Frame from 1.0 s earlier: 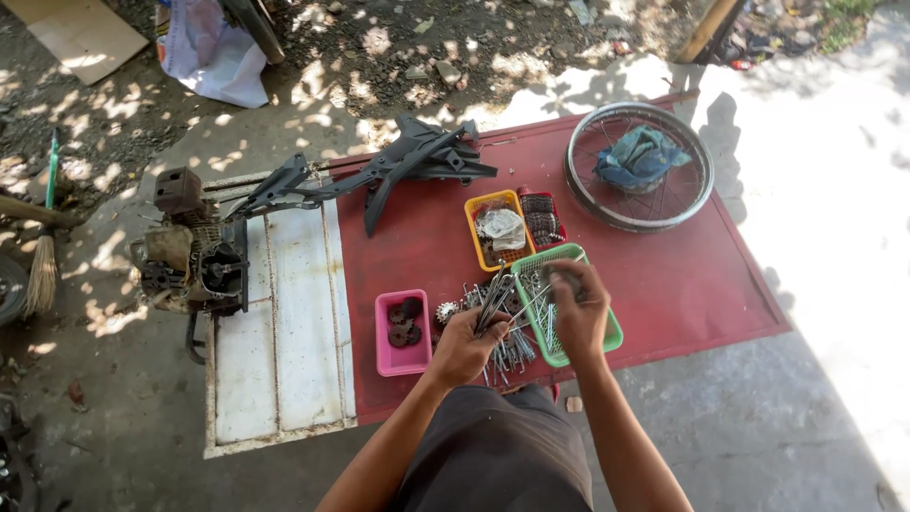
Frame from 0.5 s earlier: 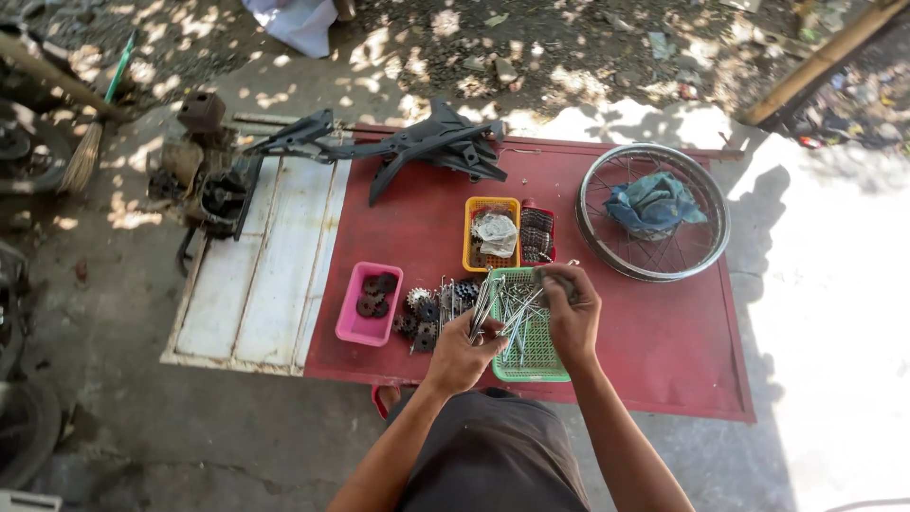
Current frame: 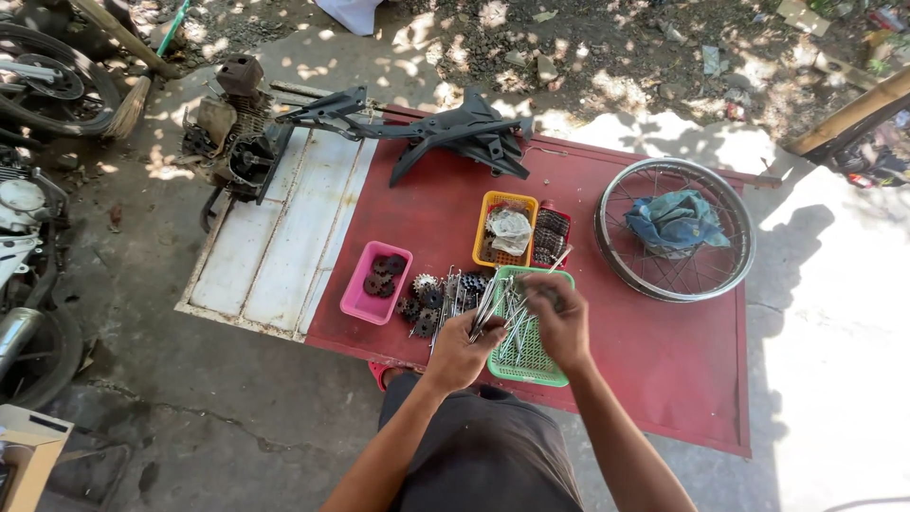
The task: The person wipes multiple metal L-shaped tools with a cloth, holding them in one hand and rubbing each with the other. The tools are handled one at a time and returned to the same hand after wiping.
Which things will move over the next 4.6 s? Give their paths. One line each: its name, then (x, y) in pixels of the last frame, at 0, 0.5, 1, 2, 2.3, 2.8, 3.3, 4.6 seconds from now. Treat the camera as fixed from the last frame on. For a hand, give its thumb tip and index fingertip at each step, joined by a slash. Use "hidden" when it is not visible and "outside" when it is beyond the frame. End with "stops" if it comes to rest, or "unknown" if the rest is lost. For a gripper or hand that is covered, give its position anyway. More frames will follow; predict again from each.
bunch of metal L-shaped rods: (485, 307) (463, 266) (437, 277) (473, 284) (495, 300) (467, 277) (422, 254) (481, 297)
single metal L-shaped rod: (545, 276) (528, 266) (496, 287) (538, 266) (556, 281) (538, 264) (485, 258) (546, 281)
small dark wiping cloth: (553, 299) (496, 302) (492, 301) (541, 286) (570, 289) (520, 297) (449, 292) (553, 298)
left hand: (504, 334)/(509, 337) (478, 302)/(480, 299) (438, 316)/(444, 314) (493, 317)/(494, 312) (508, 325)/(513, 327) (490, 308)/(493, 308) (441, 298)/(440, 292) (507, 339)/(502, 332)
right hand: (526, 290)/(522, 280) (480, 291)/(470, 280) (484, 291)/(478, 278) (517, 279)/(509, 265) (552, 280)/(544, 270) (500, 288)/(492, 279) (438, 278)/(429, 269) (534, 289)/(525, 280)

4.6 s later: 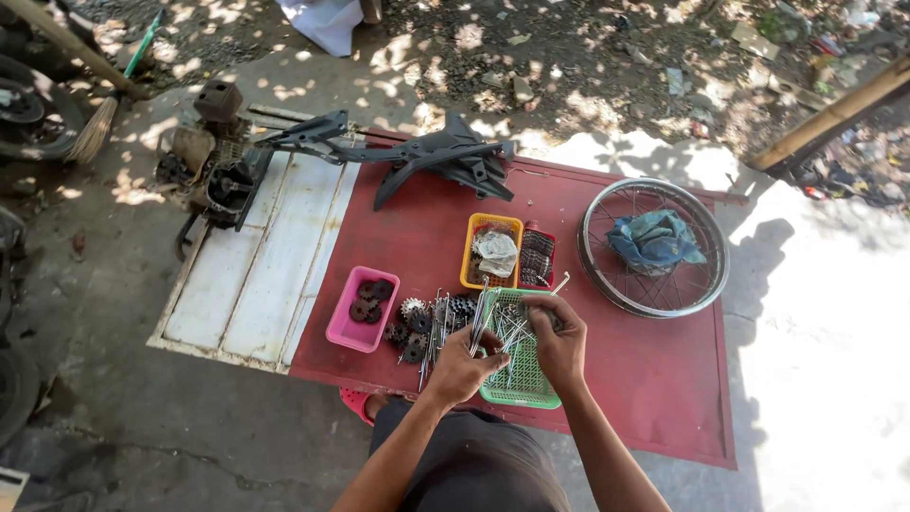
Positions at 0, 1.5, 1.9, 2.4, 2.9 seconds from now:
bunch of metal L-shaped rods: (479, 321) (439, 300) (460, 300) (480, 314) (473, 305)
single metal L-shaped rod: (543, 303) (496, 312) (516, 299) (536, 300) (520, 285)
small dark wiping cloth: (552, 320) (470, 336) (509, 319) (558, 295) (505, 323)
left hand: (508, 362)/(502, 355) (449, 341)/(443, 340) (469, 322)/(468, 336) (503, 352)/(496, 348) (482, 334)/(486, 337)
right hand: (532, 311)/(523, 303) (455, 324)/(448, 314) (495, 310)/(486, 299) (543, 289)/(533, 282) (486, 319)/(484, 304)

